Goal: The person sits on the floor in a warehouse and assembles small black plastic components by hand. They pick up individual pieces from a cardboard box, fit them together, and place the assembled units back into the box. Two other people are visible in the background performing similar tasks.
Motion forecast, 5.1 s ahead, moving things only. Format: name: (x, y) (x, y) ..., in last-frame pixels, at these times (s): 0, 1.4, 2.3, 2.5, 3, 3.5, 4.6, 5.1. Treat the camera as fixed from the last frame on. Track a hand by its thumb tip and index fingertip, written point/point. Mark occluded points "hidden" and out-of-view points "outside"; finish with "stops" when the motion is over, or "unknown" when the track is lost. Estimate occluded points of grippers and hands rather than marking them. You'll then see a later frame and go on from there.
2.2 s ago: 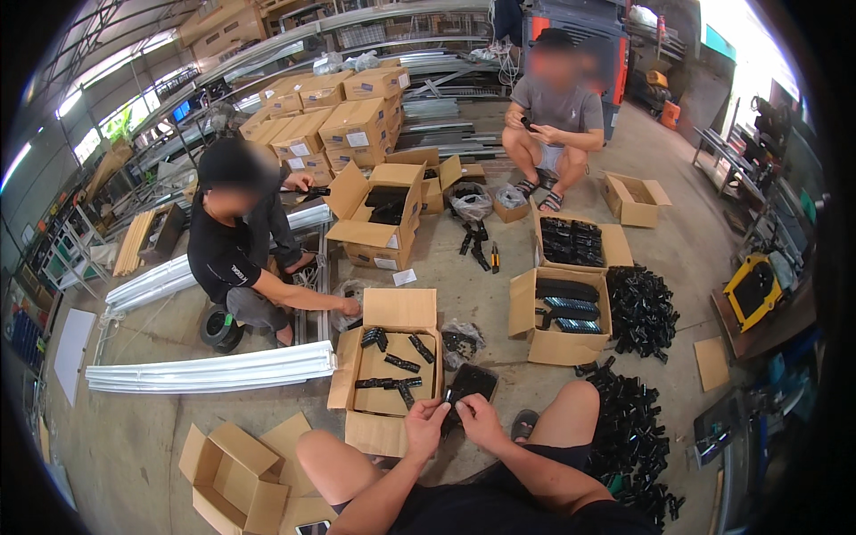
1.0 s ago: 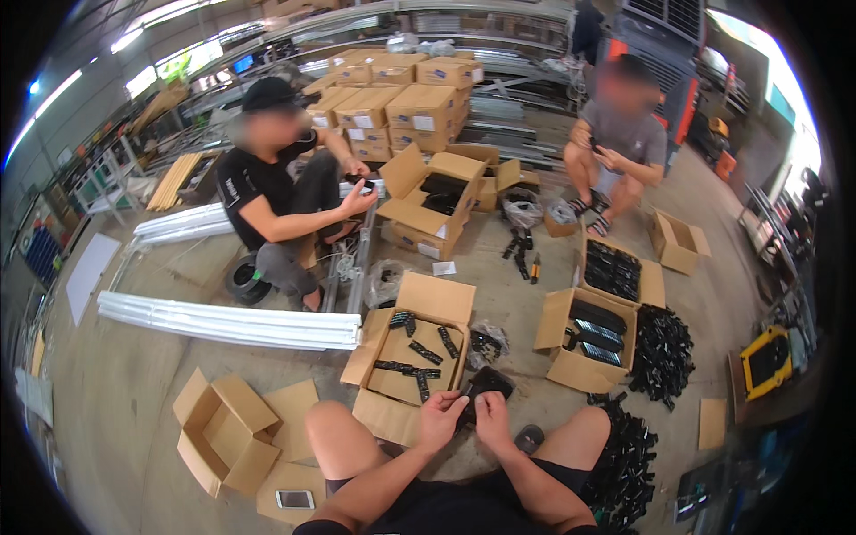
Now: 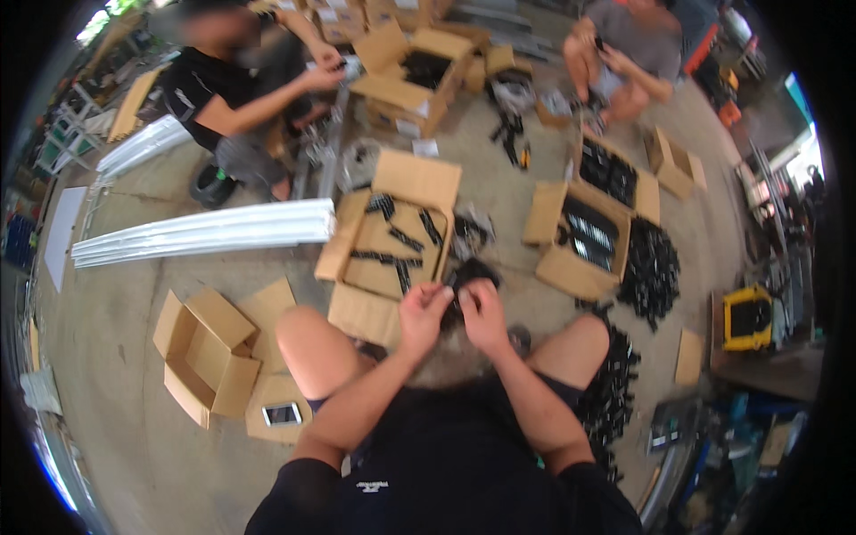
black T-shaped pipe connector: (452, 290) (457, 251) (477, 262) (478, 257) (472, 249) (455, 247) (453, 256) (467, 260)
left hand: (447, 293)/(444, 289) (434, 251)/(439, 225) (441, 263)/(440, 241) (454, 278)/(450, 233) (452, 286)/(445, 238) (441, 259)/(445, 239) (447, 261)/(451, 254) (459, 282)/(462, 260)
right hand: (464, 292)/(467, 294) (478, 248)/(471, 241) (494, 252)/(481, 250) (498, 249)/(487, 249) (492, 239)/(482, 243) (467, 261)/(467, 248) (462, 275)/(468, 257) (467, 269)/(463, 252)

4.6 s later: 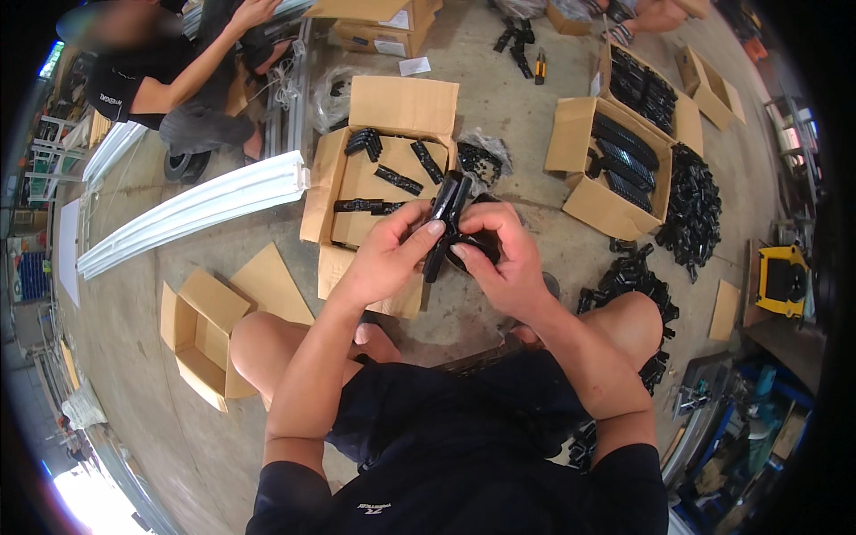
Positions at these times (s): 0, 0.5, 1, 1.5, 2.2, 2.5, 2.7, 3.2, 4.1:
black T-shaped pipe connector: (448, 218) (469, 222) (468, 211) (463, 207) (458, 208) (457, 205) (467, 224) (479, 191) (477, 198)
left hand: (440, 228)/(447, 213) (461, 256)/(463, 221) (467, 242)/(470, 217) (449, 223)/(450, 197) (450, 226)/(446, 198) (450, 217)/(453, 196) (439, 205)/(450, 206) (469, 218)/(459, 180) (473, 227)/(465, 200)
right hand: (463, 246)/(470, 221) (469, 240)/(464, 211) (463, 230)/(464, 220) (474, 224)/(473, 207) (473, 221)/(471, 224) (478, 218)/(477, 212) (464, 242)/(465, 196) (498, 188)/(494, 183) (480, 225)/(487, 204)

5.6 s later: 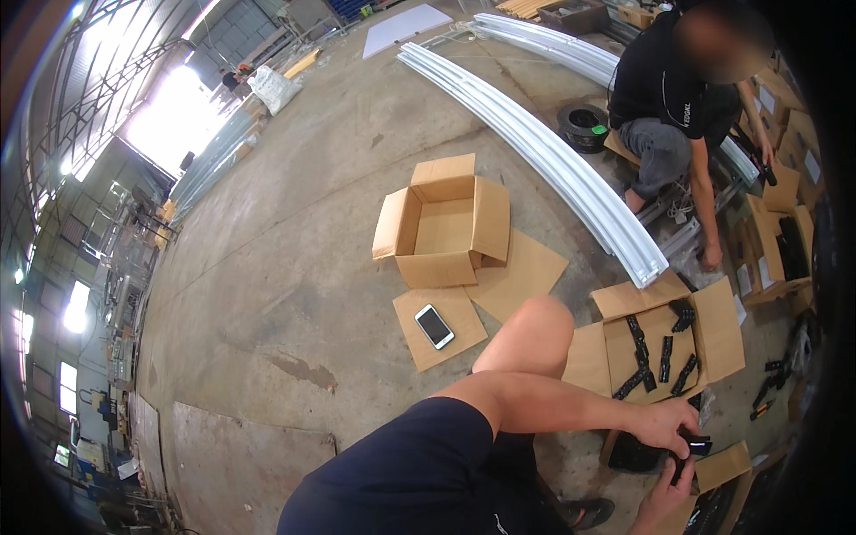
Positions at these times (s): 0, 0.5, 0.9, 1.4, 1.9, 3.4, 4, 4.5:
black T-shaped pipe connector: (691, 447) (692, 450) (677, 469) (676, 463) (705, 392) (701, 398) (693, 412) (698, 420)
left hand: (678, 459)/(694, 442) (675, 459)/(693, 442) (664, 474)/(686, 460) (661, 466)/(685, 455) (711, 381)/(716, 376) (705, 397)/(708, 381) (694, 415)/(702, 400) (692, 431)/(701, 411)
right hand: (674, 462)/(689, 449) (673, 463)/(687, 452) (672, 479)/(692, 461) (671, 471)/(694, 460) (722, 466)/(719, 459) (704, 426)/(702, 426) (625, 446)/(626, 446) (709, 456)/(705, 452)

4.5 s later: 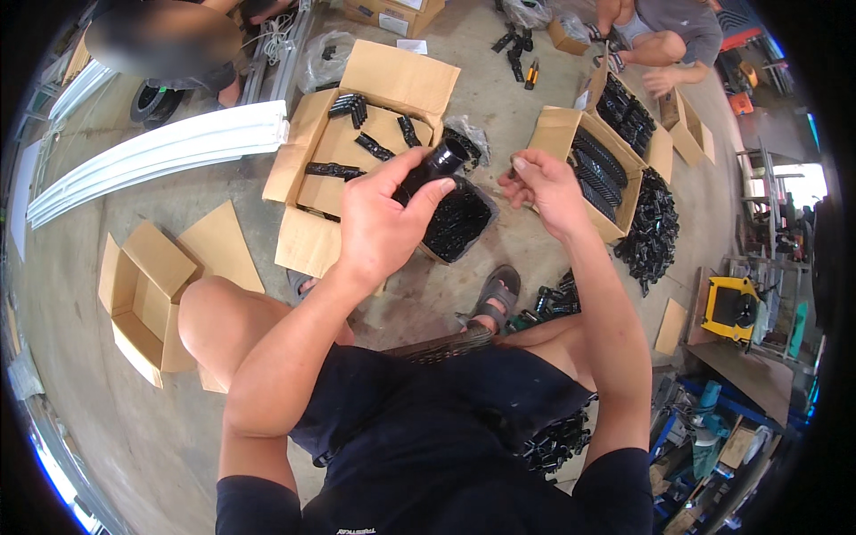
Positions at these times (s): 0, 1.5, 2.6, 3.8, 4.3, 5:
black T-shaped pipe connector: (436, 166) (439, 195) (432, 203) (452, 197) stops
left hand: (443, 181)/(430, 156) (438, 213)/(429, 199) (432, 214)/(422, 199) (444, 186)/(436, 172) (436, 180)/(426, 171) (441, 186)/(429, 176)
right hand: (513, 161)/(505, 162) (446, 208)/(444, 196) (449, 203)/(445, 188) (492, 171)/(480, 158) (479, 181)/(473, 168) (462, 181)/(455, 180)

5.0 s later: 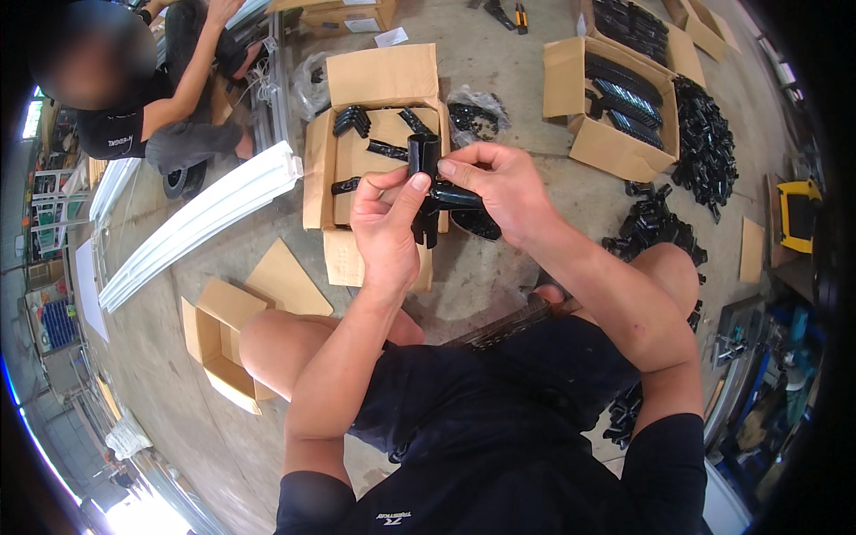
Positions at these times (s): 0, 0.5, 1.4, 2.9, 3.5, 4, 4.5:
right hand: (444, 167)/(441, 166) (448, 174)/(445, 175) (454, 177)/(459, 175) (452, 184)/(461, 181) (448, 185)/(454, 184) stops

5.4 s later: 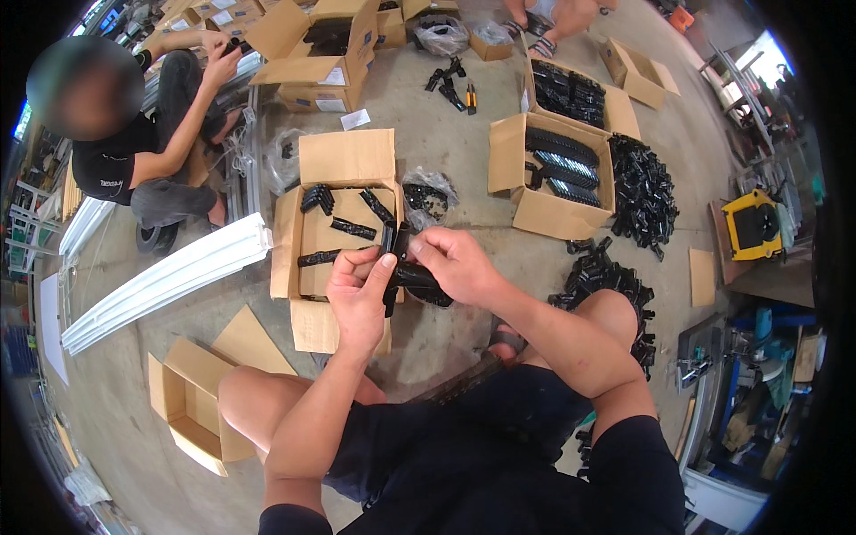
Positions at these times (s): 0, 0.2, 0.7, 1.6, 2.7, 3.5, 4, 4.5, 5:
black T-shaped pipe connector: (400, 265) (391, 256) (630, 214) hidden hidden hidden hidden hidden hidden
black angled connector half: hidden hidden hidden hidden (329, 195) (372, 196) (409, 197) (473, 295) (443, 299)
left hand: (387, 260)/(377, 254) (380, 253)/(369, 245) (417, 272)/(420, 261) (349, 227)/(351, 217) (139, 307)/(140, 285) (169, 252)/(188, 254) (183, 342)/(185, 336) (278, 434)/(281, 451) (254, 418)/(252, 433)
right hand: (409, 256)/(413, 258) (406, 264)/(405, 250) (634, 229)/(642, 213) (657, 273)/(660, 256) (331, 206)/(338, 191) (346, 227)/(352, 220) (426, 204)/(430, 197) (488, 306)/(494, 300) (463, 314)/(466, 305)

